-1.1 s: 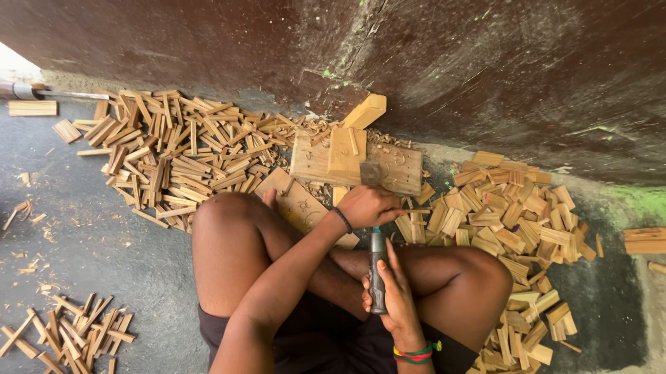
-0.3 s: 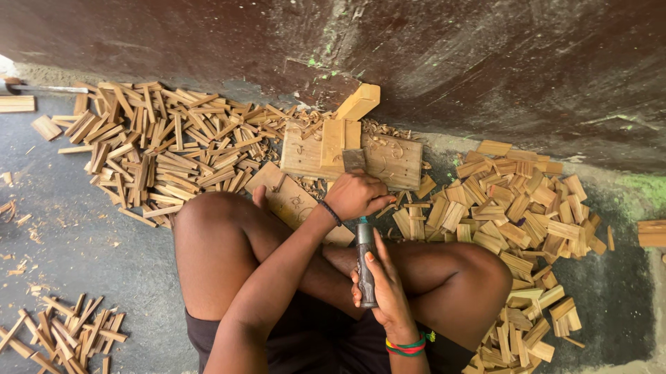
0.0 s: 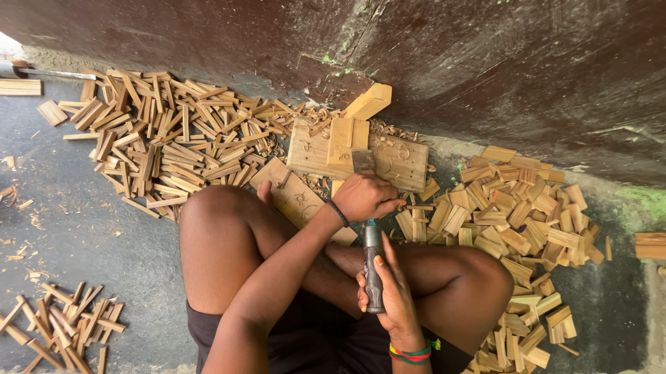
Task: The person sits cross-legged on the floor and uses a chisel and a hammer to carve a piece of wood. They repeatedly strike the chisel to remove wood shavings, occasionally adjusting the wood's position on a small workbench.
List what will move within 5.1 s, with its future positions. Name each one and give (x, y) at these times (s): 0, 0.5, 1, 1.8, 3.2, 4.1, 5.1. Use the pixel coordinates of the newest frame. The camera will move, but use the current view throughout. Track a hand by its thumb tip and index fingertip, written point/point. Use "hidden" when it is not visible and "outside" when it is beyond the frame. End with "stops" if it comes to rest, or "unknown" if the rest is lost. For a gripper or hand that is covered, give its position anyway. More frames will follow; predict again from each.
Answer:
wide chisel with dark handle: (371, 233) (371, 232) (365, 230) (357, 222) (355, 200) (369, 224) (365, 216)
left hand: (401, 204)/(390, 199) (398, 199)/(385, 199) (392, 199)/(373, 195) (389, 193)/(370, 188) (389, 173)/(374, 171) (402, 202)/(385, 202) (393, 191)/(379, 193)
right hand: (378, 258)/(381, 232) (379, 258)/(381, 232) (366, 254)/(371, 230) (355, 246)/(367, 224) (352, 223)/(352, 215) (372, 246)/(370, 228) (363, 236)/(360, 229)

